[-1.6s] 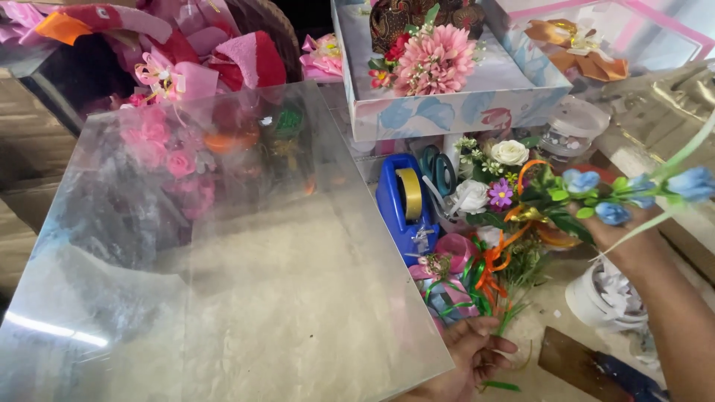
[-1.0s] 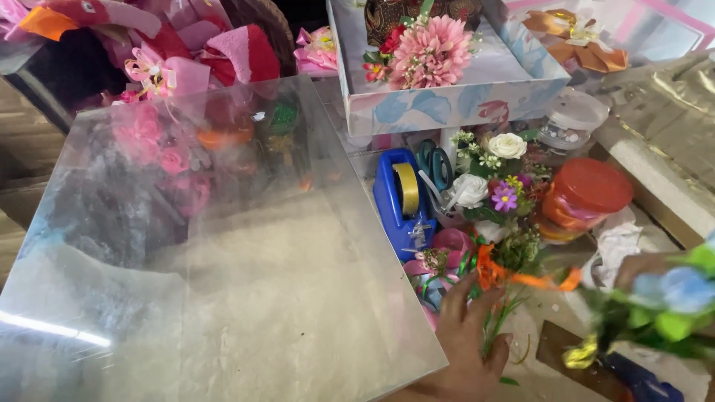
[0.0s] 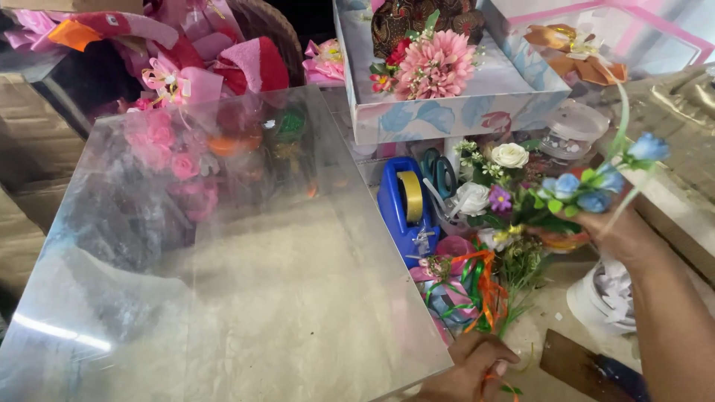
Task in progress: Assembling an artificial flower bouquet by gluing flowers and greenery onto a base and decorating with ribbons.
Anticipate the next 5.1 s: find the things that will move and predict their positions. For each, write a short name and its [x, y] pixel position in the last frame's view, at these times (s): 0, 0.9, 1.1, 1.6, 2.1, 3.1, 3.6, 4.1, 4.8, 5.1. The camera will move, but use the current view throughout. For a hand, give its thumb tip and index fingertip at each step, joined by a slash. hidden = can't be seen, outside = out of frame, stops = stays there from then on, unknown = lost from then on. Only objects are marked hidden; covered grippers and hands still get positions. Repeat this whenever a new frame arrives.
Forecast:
blue flower sprig: [587, 188] [493, 178] [511, 184] stops
large white rose: [492, 239] [492, 239] [492, 239] [492, 239] [509, 228] [569, 140] [537, 155] [530, 153] stops
pink and cream flower bunch: [520, 266] [520, 266] [520, 266] [520, 266] [520, 266] [520, 266] [520, 266] [520, 266] [541, 243] [545, 244]
left hand: [501, 352]/[514, 356] [484, 350]/[501, 349] [486, 351]/[496, 348] [475, 359]/[492, 344] outside/[508, 351] [504, 365]/[506, 322] [504, 364]/[505, 324] [497, 373]/[501, 332] [523, 358]/[512, 326] [493, 329]/[504, 324]
right hand: [555, 213]/[553, 197] [513, 211]/[521, 219] [504, 212]/[526, 209] [527, 202]/[536, 211] [534, 242]/[526, 236] [611, 174]/[593, 166] [569, 173]/[557, 170] [561, 197]/[569, 174] [525, 289]/[532, 291] [517, 294]/[515, 296]

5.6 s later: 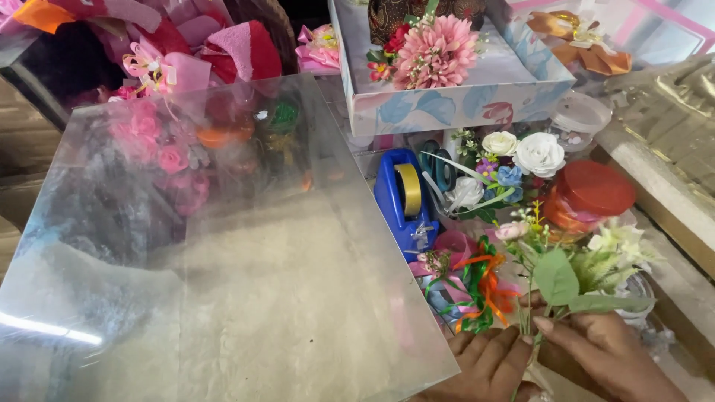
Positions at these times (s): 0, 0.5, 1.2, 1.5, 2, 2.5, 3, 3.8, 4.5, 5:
pink and cream flower bunch: [564, 266] [678, 176] [557, 142] [532, 154] [521, 156] stops
thin orange ribbon: [494, 288] [494, 288] [494, 288] [494, 288] [494, 288] [513, 271] stops
thin green ribbon: [471, 283] [471, 283] [471, 283] [471, 283] [471, 283] [507, 288] [500, 302] stops
left hand: [537, 377]/[527, 337] [501, 365]/[515, 330] [494, 356]/[505, 330] [492, 359]/[504, 331] [498, 367]/[510, 336] [496, 362]/[508, 338] [495, 364]/[502, 333] stops
right hand: [535, 320]/[570, 350] [621, 193]/[626, 196] [535, 175]/[548, 182] [524, 207]/[545, 218] [528, 233]/[532, 231] [545, 278]/[531, 244] [449, 273]/[446, 265] [530, 196]/[538, 204] [510, 207]/[527, 227] [505, 260]/[510, 249]

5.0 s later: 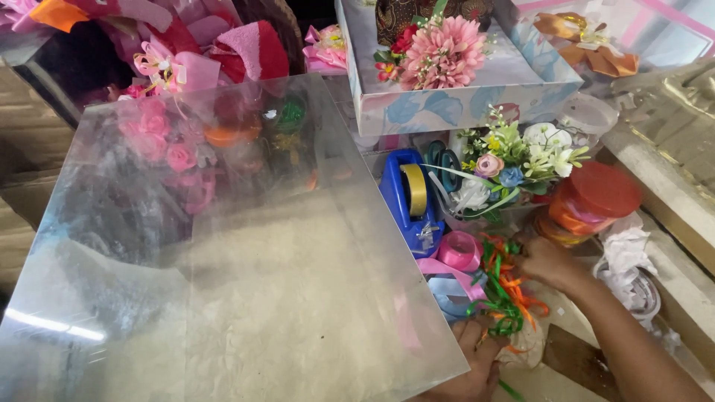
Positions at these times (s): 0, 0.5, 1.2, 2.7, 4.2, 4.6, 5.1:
yellow-orange flower: hidden [511, 276] [476, 299] hidden [530, 196] stops
green leaf sprig: hidden hidden hidden hidden [500, 260] [491, 268] [437, 287]
thin orange ribbon: [511, 281] [513, 300] [495, 283] [506, 286] [517, 301] [512, 278] [512, 278]
thin green ribbon: [499, 298] [498, 308] [502, 317] [494, 305] [504, 318] [502, 320] [503, 331]
left hand: [494, 367]/[506, 336] [488, 318]/[468, 278] [475, 308]/[469, 275] [490, 344]/[502, 340] [491, 319]/[484, 304] [498, 319]/[499, 329] [491, 320]/[495, 322]
right hand: [505, 260]/[510, 248] [541, 293]/[530, 277] [509, 286]/[496, 276] [531, 214]/[540, 221] [526, 257]/[512, 252] [508, 286]/[517, 284] [482, 297]/[458, 275]

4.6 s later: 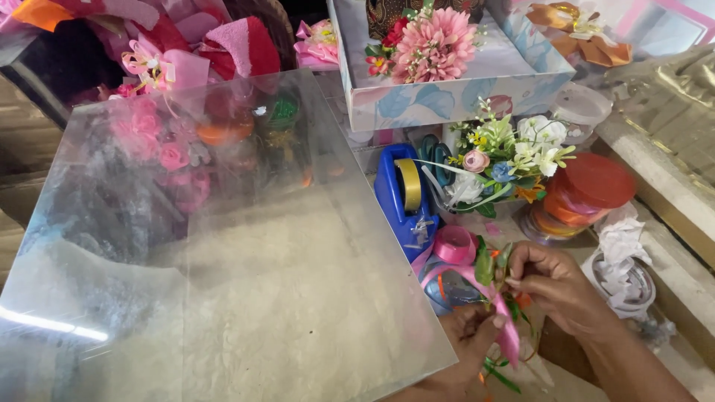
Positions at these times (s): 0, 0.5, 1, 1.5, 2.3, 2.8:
green leaf sprig: [492, 266] [437, 286] [467, 278] [487, 273] [490, 325] [536, 192]
thin orange ribbon: [518, 299] [518, 299] [518, 299] [510, 284] [506, 271] [506, 271]
thin green ribbon: [503, 318] [504, 329] [503, 317] [498, 328] [492, 311] [501, 294]
left hand: [499, 316]/[500, 327] [492, 318]/[496, 319] [487, 317]/[476, 311] [464, 299]/[477, 310] [475, 330]/[492, 323] [492, 313]/[502, 312]
right hand: [509, 284]/[518, 281] [483, 295]/[458, 273] [501, 271]/[486, 277] [516, 269]/[502, 269] [512, 330]/[481, 304] [534, 201]/[550, 228]

